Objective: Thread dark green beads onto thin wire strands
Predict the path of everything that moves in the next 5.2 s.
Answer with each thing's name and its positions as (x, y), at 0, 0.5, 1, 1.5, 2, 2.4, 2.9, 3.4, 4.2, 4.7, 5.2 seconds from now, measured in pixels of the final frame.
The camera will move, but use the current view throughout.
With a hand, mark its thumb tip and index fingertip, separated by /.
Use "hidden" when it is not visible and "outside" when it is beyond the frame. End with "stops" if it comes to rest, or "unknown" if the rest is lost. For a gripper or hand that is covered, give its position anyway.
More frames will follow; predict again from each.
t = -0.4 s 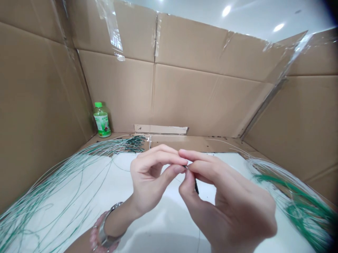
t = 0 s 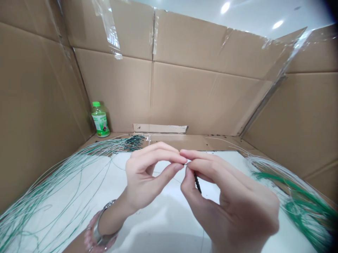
wire strand with dark green beads: (197, 183) (199, 183) (182, 161) (181, 161) (178, 157) (188, 168) (189, 166) (194, 165) (266, 192) outside (280, 182)
left hand: (180, 164)/(190, 162) (182, 164)/(191, 165) (178, 165)/(185, 159) (173, 154)/(177, 155) (175, 158)/(183, 158) (172, 153)/(175, 158) (174, 153)/(176, 161) (174, 156)/(175, 164) unknown
right hand: (197, 165)/(185, 170) (199, 166)/(187, 173) (191, 161)/(185, 170) (182, 166)/(184, 159) (184, 164)/(182, 165) (179, 159)/(176, 159) (186, 164)/(181, 160) (190, 165)/(185, 158) (244, 159)/(249, 164) outside (261, 148)/(268, 155)

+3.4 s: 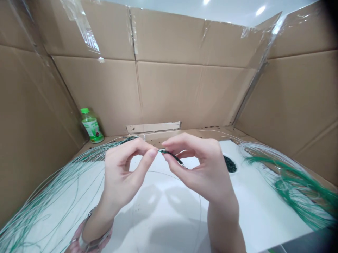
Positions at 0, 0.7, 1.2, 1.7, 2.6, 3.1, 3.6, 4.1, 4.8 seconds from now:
wire strand with dark green beads: (173, 157) (230, 171) (281, 164) (243, 161) (181, 163) (181, 164) (182, 165) (163, 151) (164, 148)
dark green bead: hidden hidden hidden (195, 139) (160, 148) (163, 150) (164, 149) hidden hidden
right hand: (170, 157)/(162, 151) (212, 144)/(215, 148) (282, 137)/(283, 149) (229, 133)/(233, 138) (166, 156)/(166, 157) (166, 157)/(165, 156) (168, 157)/(165, 156) (171, 153)/(163, 158) (165, 155)/(165, 145)

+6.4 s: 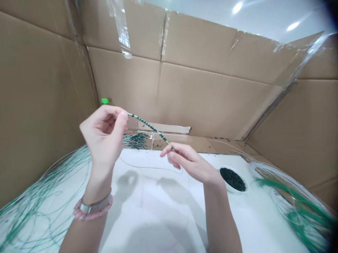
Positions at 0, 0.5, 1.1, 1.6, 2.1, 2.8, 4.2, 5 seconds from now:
wire strand with dark green beads: (152, 128) (145, 130) (160, 146) (177, 162) (167, 150) (173, 161) (200, 142) (191, 137)
left hand: (127, 114)/(131, 118) (124, 115)/(125, 121) (146, 130)/(145, 137) (165, 138)/(164, 146) (153, 130)/(153, 136) (158, 134)/(159, 141) (187, 150)/(167, 159) (182, 145)/(167, 156)
right hand: (169, 154)/(164, 158) (162, 145)/(163, 163) (161, 147)/(158, 140) (167, 143)/(167, 152) (162, 145)/(162, 152) (164, 144)/(163, 151) (224, 124)/(218, 127) (207, 126)/(207, 122)

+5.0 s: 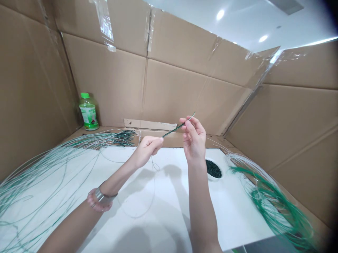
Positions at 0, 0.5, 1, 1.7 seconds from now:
wire strand with dark green beads: (173, 131) (169, 128) (168, 127) (160, 129)
left hand: (165, 139)/(151, 149) (164, 137)/(147, 148) (160, 135)/(143, 146) (149, 132)/(133, 143)
right hand: (187, 120)/(187, 117) (185, 122)/(183, 120) (181, 124)/(182, 123) (173, 128)/(178, 114)

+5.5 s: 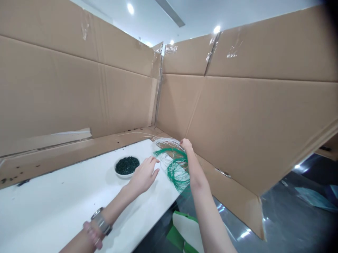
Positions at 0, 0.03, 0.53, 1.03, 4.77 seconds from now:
left hand: (157, 168)/(160, 164) (159, 166)/(161, 162) (171, 154)/(170, 153) (161, 140)/(160, 141) (175, 162)/(175, 157)

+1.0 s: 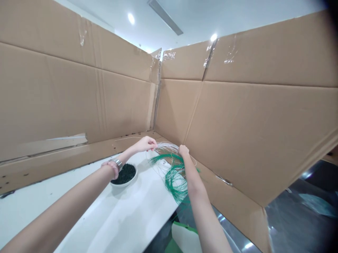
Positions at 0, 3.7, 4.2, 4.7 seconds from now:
thin white wire strand: hidden (173, 135) (179, 82) (86, 165)
thin green wire strand: hidden hidden (185, 28) (36, 238)
left hand: (159, 146)/(158, 147) (174, 169)/(173, 164) unknown

